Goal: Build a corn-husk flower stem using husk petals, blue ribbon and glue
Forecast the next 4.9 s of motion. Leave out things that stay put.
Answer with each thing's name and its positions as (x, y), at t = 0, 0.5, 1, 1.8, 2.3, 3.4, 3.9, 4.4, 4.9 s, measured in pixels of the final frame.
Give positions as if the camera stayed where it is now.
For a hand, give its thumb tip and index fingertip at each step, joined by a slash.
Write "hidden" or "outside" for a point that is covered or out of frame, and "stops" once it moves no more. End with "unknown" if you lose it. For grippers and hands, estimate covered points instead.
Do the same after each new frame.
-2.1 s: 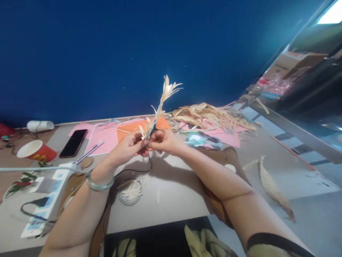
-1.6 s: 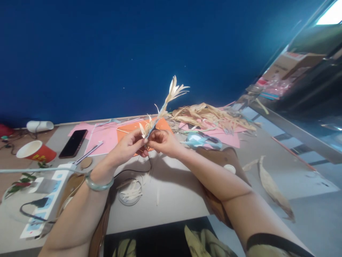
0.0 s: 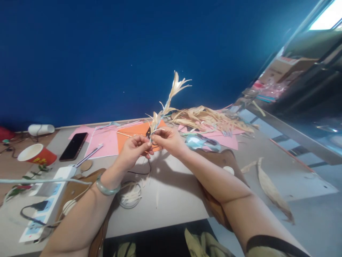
corn-husk flower stem: (166, 108) (165, 108) (167, 108) (164, 105) (171, 111) (167, 108) (161, 111) (147, 107) (141, 110)
left hand: (155, 142)/(149, 145) (154, 140)/(149, 146) (151, 137)/(149, 143) (153, 139)/(151, 147) (150, 138)/(148, 144) (151, 143)/(148, 141) (152, 139)/(151, 147) (149, 138)/(146, 143) (150, 137)/(146, 142)
right hand: (150, 136)/(156, 139) (148, 137)/(154, 139) (149, 137)/(155, 136) (150, 137)/(155, 136) (149, 138)/(152, 139) (148, 137)/(153, 140) (144, 143)/(150, 145) stops

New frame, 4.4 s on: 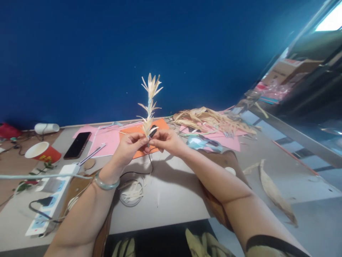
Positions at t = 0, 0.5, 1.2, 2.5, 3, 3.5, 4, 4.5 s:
corn-husk flower stem: (150, 107) (144, 110) (139, 107) (124, 117) (120, 122) (114, 123) (113, 127) (111, 117)

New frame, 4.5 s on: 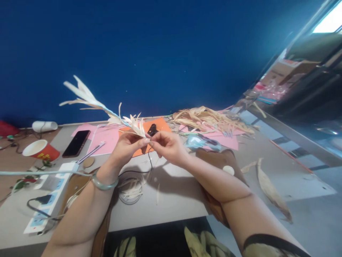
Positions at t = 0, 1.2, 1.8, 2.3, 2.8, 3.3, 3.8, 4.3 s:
corn-husk flower stem: (111, 114) (138, 104) (139, 104) (127, 107) (142, 99) (134, 107) (141, 109) (139, 108)
left hand: (150, 139)/(150, 139) (153, 138)/(145, 140) (152, 136)/(144, 139) (151, 136)/(145, 140) (150, 138)/(148, 140) (152, 137)/(145, 140) stops

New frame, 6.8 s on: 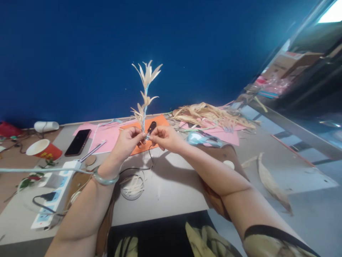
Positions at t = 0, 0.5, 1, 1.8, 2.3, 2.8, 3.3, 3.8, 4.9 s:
corn-husk flower stem: (146, 101) (145, 102) (146, 103) (124, 109) (132, 107) (124, 106) (133, 100) (133, 100) (143, 98)
light blue ribbon: (148, 137) (149, 137) (148, 137) (147, 137) (149, 135) (149, 136) (168, 151) (172, 154) (173, 153)

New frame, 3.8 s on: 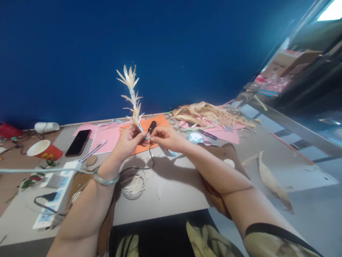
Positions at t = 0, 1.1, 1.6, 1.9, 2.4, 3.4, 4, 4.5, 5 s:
corn-husk flower stem: (133, 100) (143, 97) (150, 96) (151, 97) (146, 98) (150, 100) (148, 99) (141, 98) (139, 99)
light blue ribbon: (172, 153) (173, 152) (169, 151) (169, 151) (169, 151) (171, 150) (167, 146) (164, 144) (161, 143)
small corn-husk petal cluster: hidden hidden hidden hidden hidden hidden hidden (207, 103) (152, 118)
left hand: (151, 131)/(142, 134) (154, 134)/(145, 136) (154, 139)/(147, 136) (152, 138)/(147, 137) (149, 137)/(145, 135) (150, 138)/(146, 137) (150, 136)/(145, 133) (148, 133)/(144, 131) (149, 133)/(145, 131)

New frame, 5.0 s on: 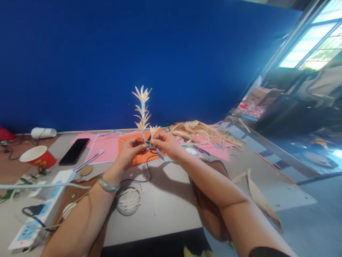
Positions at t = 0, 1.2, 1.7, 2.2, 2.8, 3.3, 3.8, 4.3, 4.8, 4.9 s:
corn-husk flower stem: (143, 114) (146, 119) (147, 119) (148, 118) (147, 116) (151, 117) (158, 120) (149, 112) stops
light blue ribbon: (160, 155) (161, 159) (161, 159) (164, 159) (152, 149) (155, 152) (167, 162) (165, 159) (152, 150) (152, 150)
small corn-husk petal cluster: (153, 132) (151, 138) (151, 138) (151, 139) (149, 139) (149, 140) (153, 143) (149, 138) stops
left hand: (149, 145)/(146, 143) (152, 148)/(150, 147) (152, 152)/(149, 146) (152, 152)/(151, 146) (151, 151)/(147, 146) (151, 152)/(148, 147) (154, 155)/(151, 150) (154, 150)/(148, 147) stops
right hand: (151, 141)/(154, 143) (148, 147)/(152, 148) (147, 147)/(152, 148) (149, 148)/(151, 145) (154, 151)/(158, 150) (157, 152)/(158, 153) (152, 153)/(152, 153) (150, 148)/(154, 150) stops

